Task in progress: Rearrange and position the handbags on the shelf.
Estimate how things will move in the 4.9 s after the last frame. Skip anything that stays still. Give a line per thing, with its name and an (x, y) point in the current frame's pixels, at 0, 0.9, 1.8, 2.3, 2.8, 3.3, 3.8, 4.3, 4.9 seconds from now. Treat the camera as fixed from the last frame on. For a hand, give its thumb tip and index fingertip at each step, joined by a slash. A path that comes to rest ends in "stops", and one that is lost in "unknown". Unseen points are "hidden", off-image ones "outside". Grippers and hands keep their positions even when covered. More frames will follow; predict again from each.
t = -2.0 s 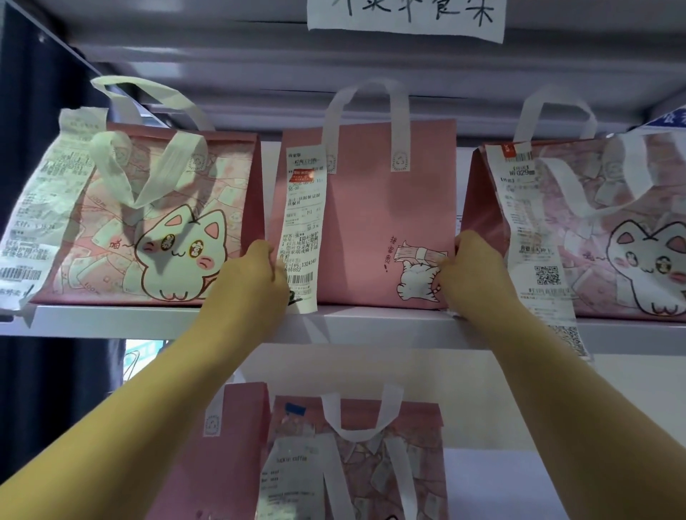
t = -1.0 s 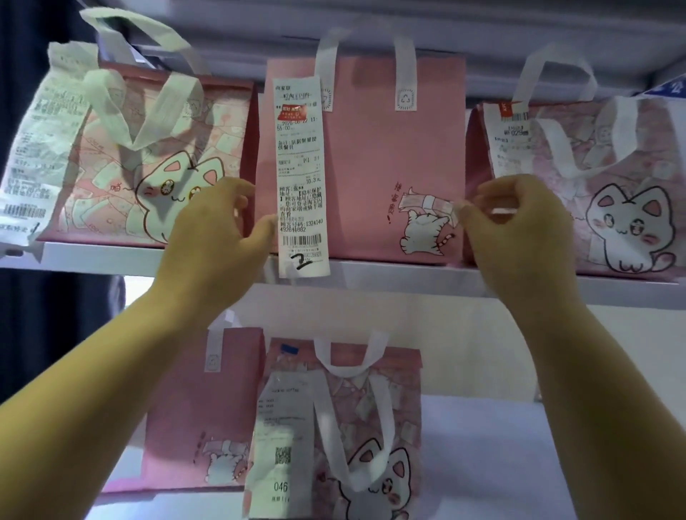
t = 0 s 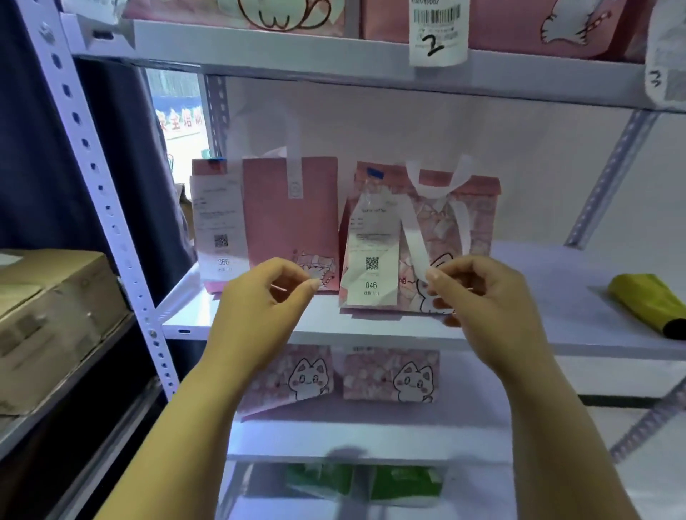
plain pink bag with receipt 366: (268, 223) (268, 223) (269, 221) (245, 215) (228, 236) (310, 322) (631, 337) (644, 284) (606, 262)
left hand: (316, 279)/(312, 287) (347, 282)/(343, 271) (204, 232)/(205, 229) (186, 225)/(190, 234) (145, 246)/(152, 249) (144, 348)/(162, 366) (508, 343)/(533, 360) (558, 287)/(560, 290) (538, 274)/(545, 269)
right hand: (431, 268)/(432, 277) (446, 273)/(453, 269) (292, 245)/(306, 228) (283, 250)/(320, 223) (281, 270)/(318, 230) (367, 338)/(399, 270) (633, 362)/(680, 312) (678, 311)/outside (639, 290)/(677, 260)

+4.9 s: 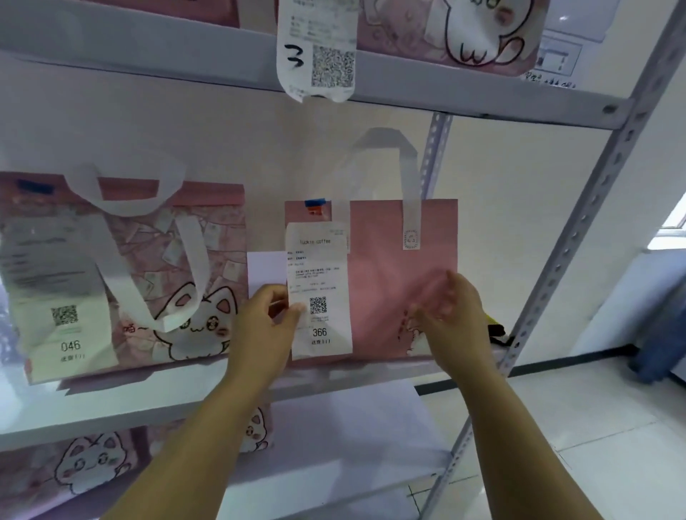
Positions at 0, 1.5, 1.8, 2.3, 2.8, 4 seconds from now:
plain pink bag with receipt 366: (372, 279) (331, 283) stops
pink cat-pattern bag with receipt 046: (126, 277) (126, 277) (156, 275) (202, 262) stops
pink cat-pattern bag with label 34: (66, 472) (66, 472) (66, 472) (66, 472) (66, 472) (35, 447)
left hand: (302, 302)/(303, 296) (31, 357)/(10, 325) (30, 357)/(21, 319) outside outside outside
right hand: (409, 306)/(444, 268) (199, 331)/(253, 285) (190, 344)/(216, 306) (198, 337)/(230, 307) (157, 451)/(152, 450) (81, 489)/(110, 449)

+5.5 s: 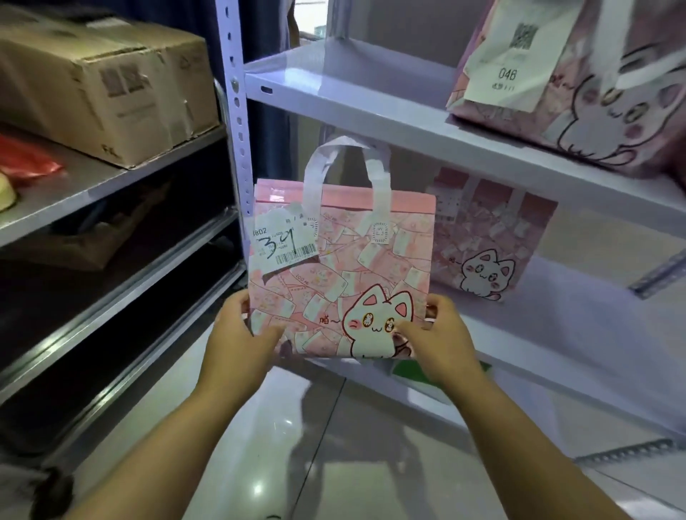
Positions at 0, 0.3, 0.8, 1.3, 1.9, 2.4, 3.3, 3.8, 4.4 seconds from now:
pink cat-pattern bag with label 34: (341, 273) (332, 270) (344, 55) (362, 37) (391, 49) (373, 49) stops
left hand: (280, 324)/(266, 293) (240, 364)/(210, 325) (196, 63)/outside (262, 8)/outside (303, 18)/outside outside outside outside outside
right hand: (397, 320)/(415, 298) (430, 351)/(458, 333) (496, 137)/(582, 29) (426, 44)/outside (417, 48)/(472, 8) (458, 14)/outside outside outside outside

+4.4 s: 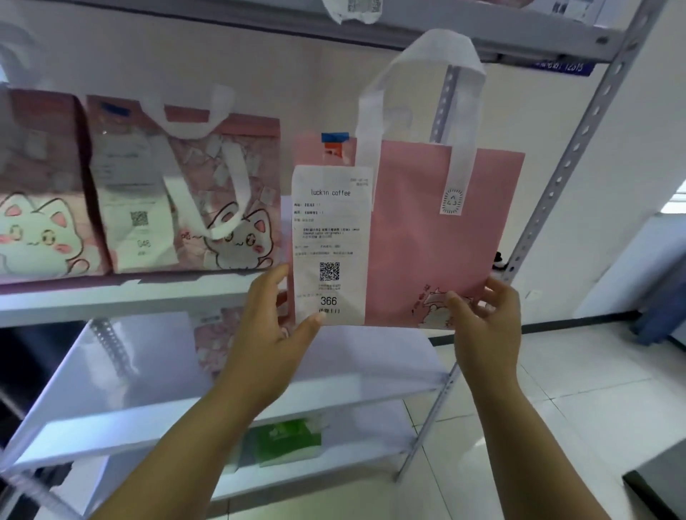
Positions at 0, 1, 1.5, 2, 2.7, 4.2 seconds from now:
plain pink bag with receipt 366: (399, 236) (108, 486) (99, 404) (115, 374) (124, 379) (124, 379)
left hand: (324, 313)/(305, 266) outside (19, 493)/outside (49, 440)/(30, 415) (30, 436)/(17, 414) (129, 213)/(89, 179)
right hand: (448, 290)/(476, 272) outside/(177, 509) (149, 427)/(163, 404) (150, 405)/(157, 386) (135, 401)/(142, 386) (249, 223)/(257, 201)

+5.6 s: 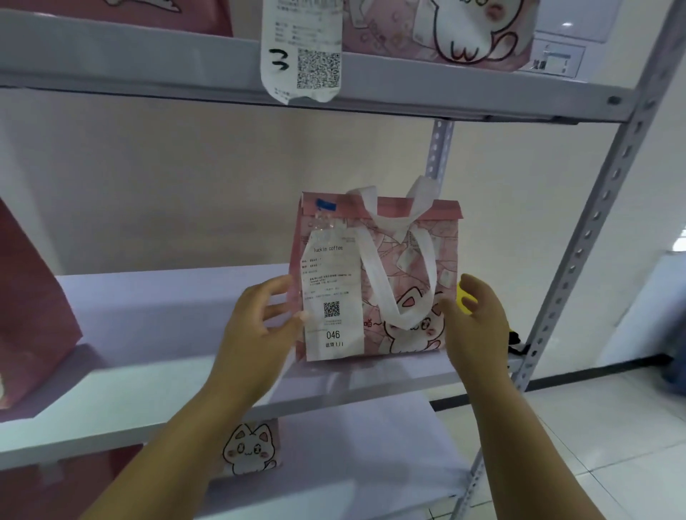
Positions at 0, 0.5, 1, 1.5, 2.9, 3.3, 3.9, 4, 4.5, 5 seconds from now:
pink cat-pattern bag with receipt 046: (377, 279) (347, 286) stops
pink cat-pattern bag with label 34: (30, 311) (30, 311) (39, 310) (129, 292) (255, 277) stops
left hand: (305, 307)/(298, 280) (65, 366)/(63, 350) outside outside outside outside outside outside outside outside
right hand: (445, 291)/(453, 271) (239, 315)/(234, 313) outside (14, 349)/outside (151, 394)/(141, 388) (95, 514)/(86, 512) outside outside outside outside

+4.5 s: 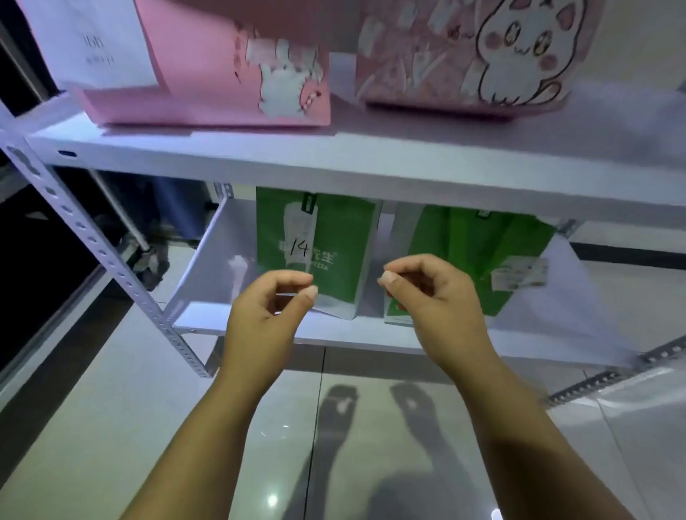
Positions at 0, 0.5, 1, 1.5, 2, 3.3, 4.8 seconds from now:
green pizza bag with label 14: (316, 247) (316, 247) (310, 264) (280, 330) hidden hidden hidden
left hand: (311, 288)/(313, 279) (271, 262)/(252, 245) (258, 271)/(265, 266) (209, 352)/(219, 351) unknown
right hand: (384, 276)/(382, 274) (354, 277)/(373, 258) (365, 287)/(359, 291) (377, 370)/(373, 380) unknown

